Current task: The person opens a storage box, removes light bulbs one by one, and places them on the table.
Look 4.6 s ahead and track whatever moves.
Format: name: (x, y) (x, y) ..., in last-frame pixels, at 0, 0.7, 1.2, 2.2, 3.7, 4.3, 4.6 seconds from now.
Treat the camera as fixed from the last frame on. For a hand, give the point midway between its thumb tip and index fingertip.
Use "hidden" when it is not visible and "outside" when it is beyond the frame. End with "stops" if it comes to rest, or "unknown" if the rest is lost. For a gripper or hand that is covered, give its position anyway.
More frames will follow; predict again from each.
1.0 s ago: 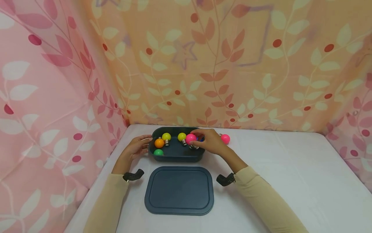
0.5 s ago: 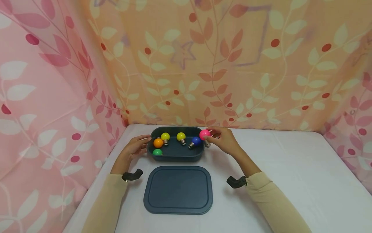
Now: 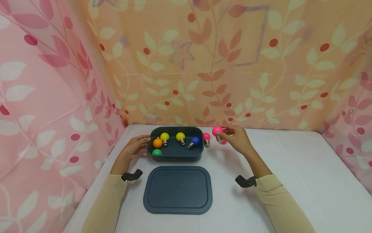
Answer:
pink light bulb: (218, 133) (228, 130) (234, 132) (231, 137) (228, 140) stops
right hand: (218, 130) (229, 128) (235, 130) (233, 135) (234, 133) (230, 128) (225, 129)

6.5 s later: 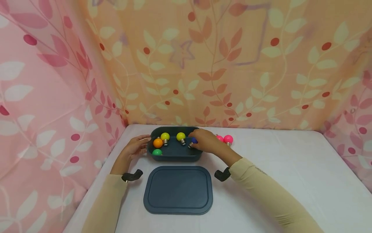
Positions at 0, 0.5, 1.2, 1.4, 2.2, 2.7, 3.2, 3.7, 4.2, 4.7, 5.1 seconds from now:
blue light bulb: (194, 141) (191, 144) (190, 145) (190, 145) (194, 138) (203, 138) (213, 139) (222, 136) (229, 135) (234, 134) (237, 138)
right hand: (189, 142) (190, 144) (191, 147) (191, 146) (194, 140) (201, 140) (210, 141) (220, 137) (228, 133) (234, 131) (237, 135)

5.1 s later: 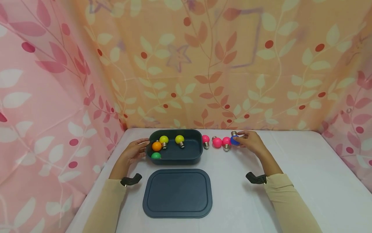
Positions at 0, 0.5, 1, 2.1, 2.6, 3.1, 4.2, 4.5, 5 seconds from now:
right hand: (235, 137) (237, 139) (236, 142) (237, 141) (242, 138) (242, 133) (227, 136) (221, 138) (214, 139)

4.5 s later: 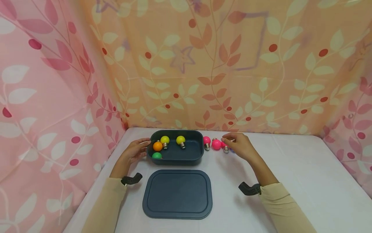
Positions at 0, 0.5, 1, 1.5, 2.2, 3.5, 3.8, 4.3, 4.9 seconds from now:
right hand: (222, 139) (216, 141) (206, 143) (193, 139) (180, 139) (178, 143) stops

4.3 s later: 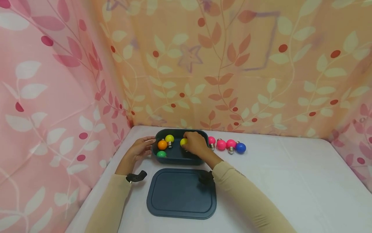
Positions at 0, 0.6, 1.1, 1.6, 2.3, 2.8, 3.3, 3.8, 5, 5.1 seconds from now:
yellow light bulb: (184, 143) (186, 144) (194, 143) (205, 144) (216, 146) (216, 148) (214, 152) stops
right hand: (182, 142) (184, 142) (192, 142) (203, 142) (215, 144) (216, 146) (214, 151) stops

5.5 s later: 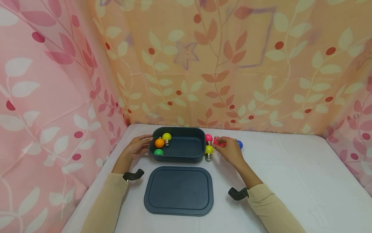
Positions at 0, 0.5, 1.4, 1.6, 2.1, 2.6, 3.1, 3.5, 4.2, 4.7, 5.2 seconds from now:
green light bulb: (159, 152) (159, 152) (159, 152) (159, 152) (159, 152) (159, 152) (158, 152) (157, 152) (163, 147) (169, 144) (175, 140)
right hand: (215, 144) (219, 139) (189, 145) (181, 146) (167, 149) (160, 152) (158, 154) (157, 154) (161, 147) (168, 144) (174, 140)

